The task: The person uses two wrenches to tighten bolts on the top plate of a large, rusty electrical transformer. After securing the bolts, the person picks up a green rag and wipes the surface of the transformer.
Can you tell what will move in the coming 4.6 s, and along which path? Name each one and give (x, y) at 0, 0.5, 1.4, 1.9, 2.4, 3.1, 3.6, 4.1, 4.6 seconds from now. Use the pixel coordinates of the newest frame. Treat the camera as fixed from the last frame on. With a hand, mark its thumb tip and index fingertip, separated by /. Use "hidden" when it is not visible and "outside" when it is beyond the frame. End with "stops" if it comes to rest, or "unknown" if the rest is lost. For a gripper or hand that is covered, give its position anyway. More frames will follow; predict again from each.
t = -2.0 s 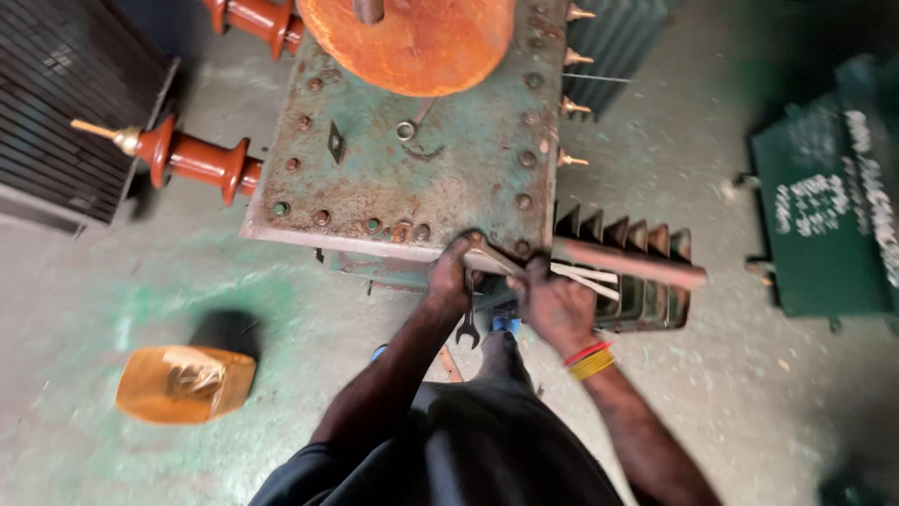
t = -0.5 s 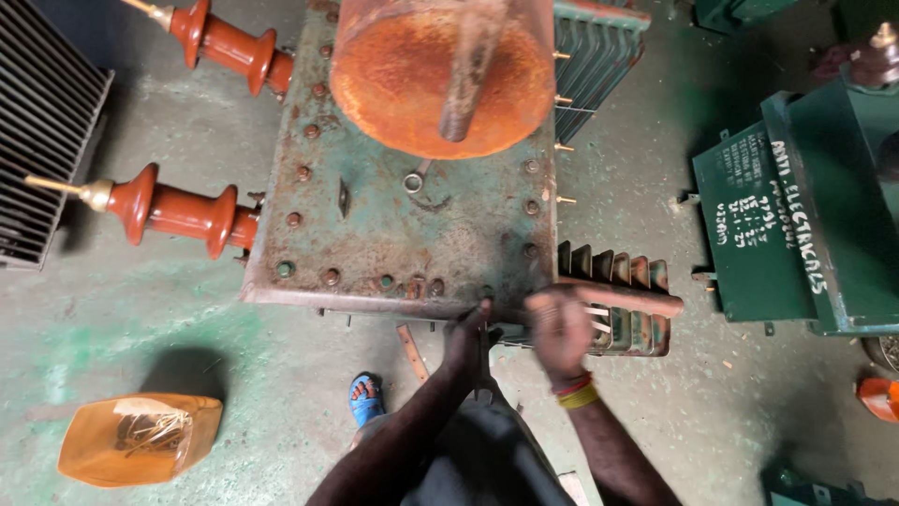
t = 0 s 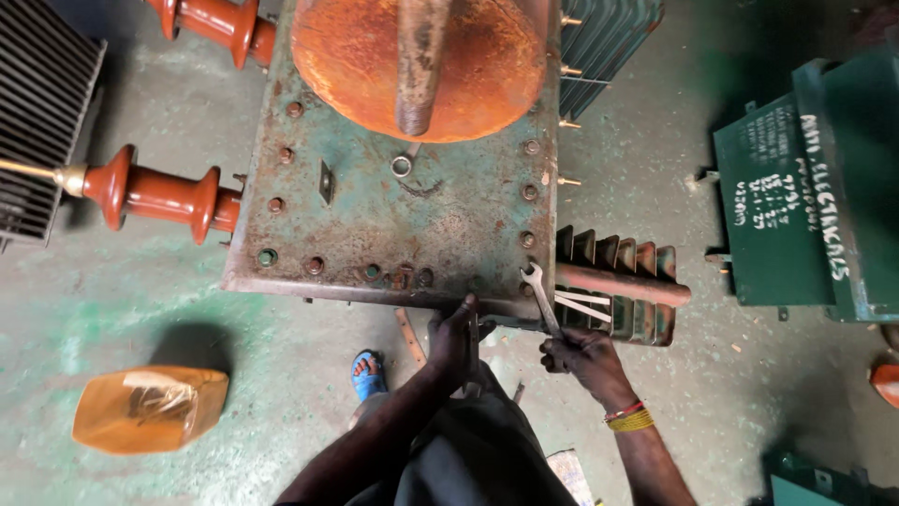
silver open-ended wrench: (548, 315) (522, 268) (506, 262) (511, 296) (551, 300) (472, 281) (468, 302) (382, 296) (402, 244)
dark open-ended wrench: (473, 351) (476, 345) (473, 350) (467, 349) (430, 349) (404, 345) (423, 345) hidden hidden
left hand: (470, 299)/(472, 294) (457, 284)/(469, 274) (478, 274)/(476, 283) (479, 272)/(472, 283) (451, 318)/(459, 319) (403, 297)/(424, 303) (412, 294)/(434, 296) (416, 313)/(428, 315) (419, 285)/(421, 296)
right hand: (550, 345)/(544, 343) (534, 263)/(546, 256) (512, 268)/(526, 244) (506, 297)/(535, 305) (550, 305)/(565, 306) (475, 287)/(499, 275) (472, 315)/(497, 288) (337, 341)/(347, 314) (350, 194)/(361, 187)

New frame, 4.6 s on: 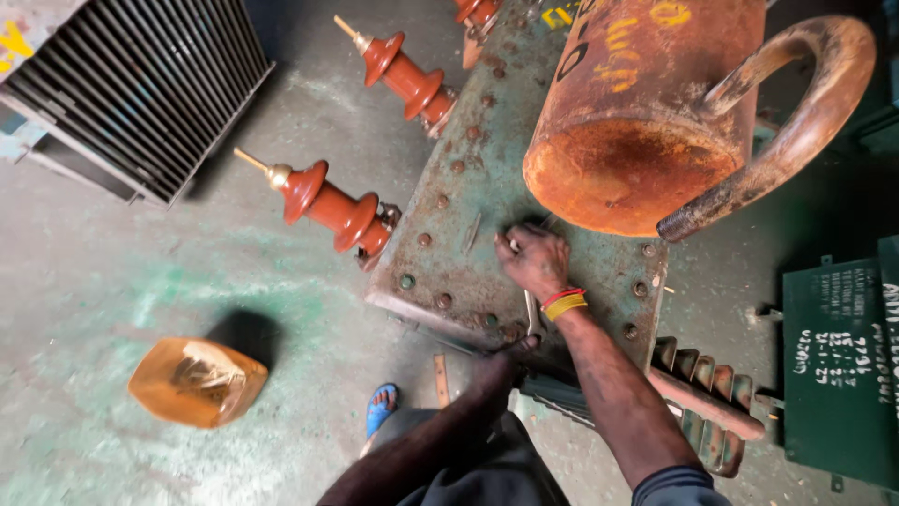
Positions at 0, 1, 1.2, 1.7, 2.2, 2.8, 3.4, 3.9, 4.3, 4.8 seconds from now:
silver open-ended wrench: (530, 298) (561, 314) (552, 314) (557, 326) (548, 366) (558, 373) (527, 322) (518, 353) (497, 366) (413, 341)
dark open-ended wrench: hidden hidden hidden (492, 405) (470, 395) (444, 382) (447, 376) (465, 383) (480, 388) (477, 385)
left hand: (532, 338)/(528, 349) (525, 329)/(524, 338) (527, 327)/(530, 326) (524, 335)/(526, 339) (521, 337)/(520, 339) (471, 365)/(485, 362) (466, 346)/(475, 340) (459, 355)/(465, 362) (473, 352)/(486, 347) (450, 356)/(467, 351)
right hand: (499, 242)/(507, 238) (562, 299)/(576, 290) (561, 326)/(583, 299) (547, 346)/(567, 319) (557, 363)/(576, 367) (562, 374)/(570, 374) (529, 322)/(545, 320) (511, 378)/(530, 343) (505, 388)/(497, 417) (393, 368)/(376, 393)

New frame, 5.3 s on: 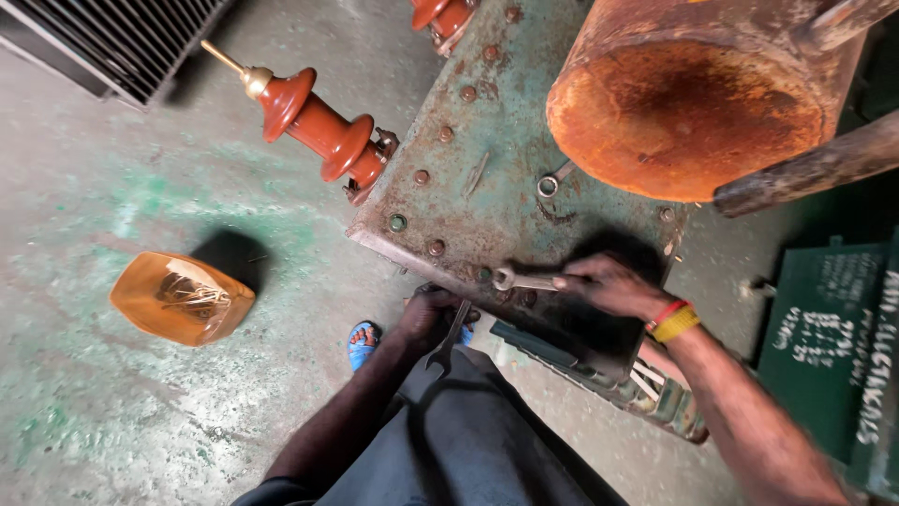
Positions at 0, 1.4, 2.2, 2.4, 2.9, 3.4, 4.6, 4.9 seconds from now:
silver open-ended wrench: (545, 282) (520, 280) (505, 349) (518, 304) (507, 297) (480, 322) (468, 295) (476, 267)
dark open-ended wrench: (454, 332) (477, 343) (480, 344) (481, 343) (476, 338) (465, 332) (369, 312) (390, 299)
left hand: (459, 294)/(469, 284) (480, 266)/(486, 259) (458, 255)/(478, 261) (458, 258)/(482, 269) (478, 267)/(486, 263) (484, 254)/(494, 249) (401, 274)/(409, 277) (411, 271)/(421, 277)
right hand: (555, 283)/(566, 289) (523, 295)/(538, 279) (501, 361)/(514, 352) (526, 320)/(546, 318) (518, 313)/(534, 311) (481, 330)/(491, 346) (473, 306)/(488, 305) (482, 275)/(506, 275)

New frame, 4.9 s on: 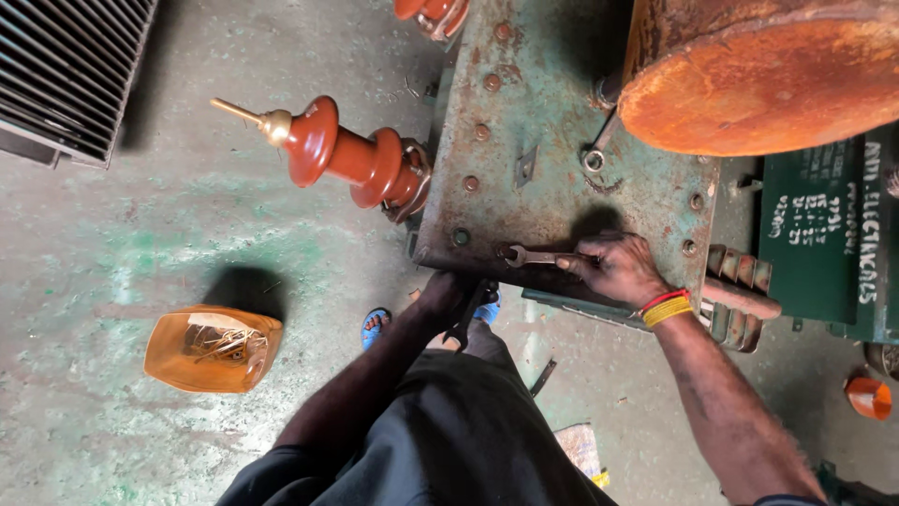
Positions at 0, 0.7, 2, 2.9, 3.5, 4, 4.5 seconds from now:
silver open-ended wrench: (551, 259) (475, 277) (533, 277) (481, 265) (555, 267) (527, 232) (525, 233)
dark open-ended wrench: (469, 309) hidden (486, 322) stops
left hand: (482, 277)/(493, 280) (465, 263)/(480, 254) (479, 284)/(494, 274) (478, 283)/(488, 281) (482, 237)/(506, 248) (506, 242)/(499, 245) (508, 248)/(496, 242)
right hand: (561, 266)/(582, 260) (455, 279)/(445, 286) (549, 284)/(563, 294) (424, 288)/(410, 297) (573, 267)/(597, 284) (541, 226)/(565, 214) (540, 248)/(535, 219)

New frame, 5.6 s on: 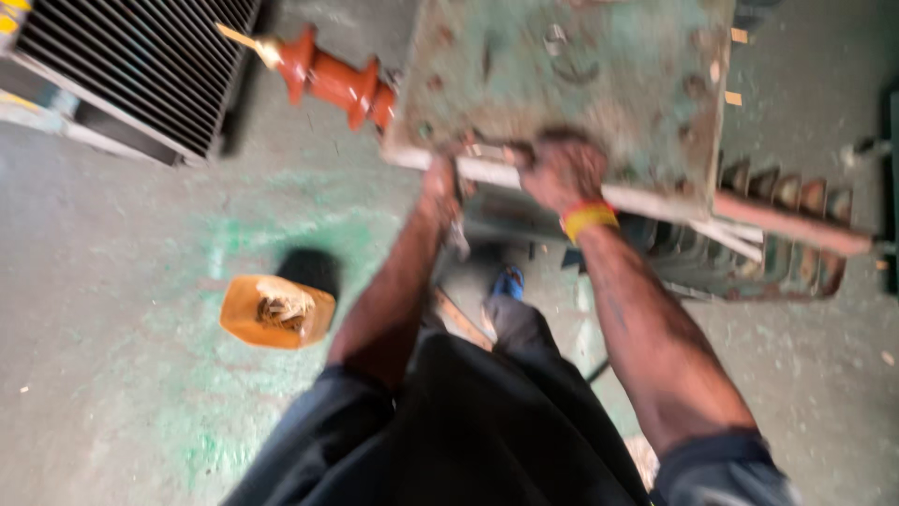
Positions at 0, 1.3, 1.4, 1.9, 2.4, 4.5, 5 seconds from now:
silver open-ended wrench: (503, 150) (438, 83) (436, 84) (431, 120) (606, 119) hidden hidden
dark open-ended wrench: (455, 219) (340, 228) (335, 229) (351, 157) (545, 124) hidden hidden
left hand: (463, 136)/(474, 132) (356, 202)/(367, 201) (348, 203)/(359, 199) (358, 123)/(381, 123) (560, 115)/(558, 100) unknown
right hand: (510, 151)/(538, 157) (427, 102)/(424, 105) (426, 101)/(421, 105) (429, 149)/(425, 155) (546, 154)/(578, 125) outside outside

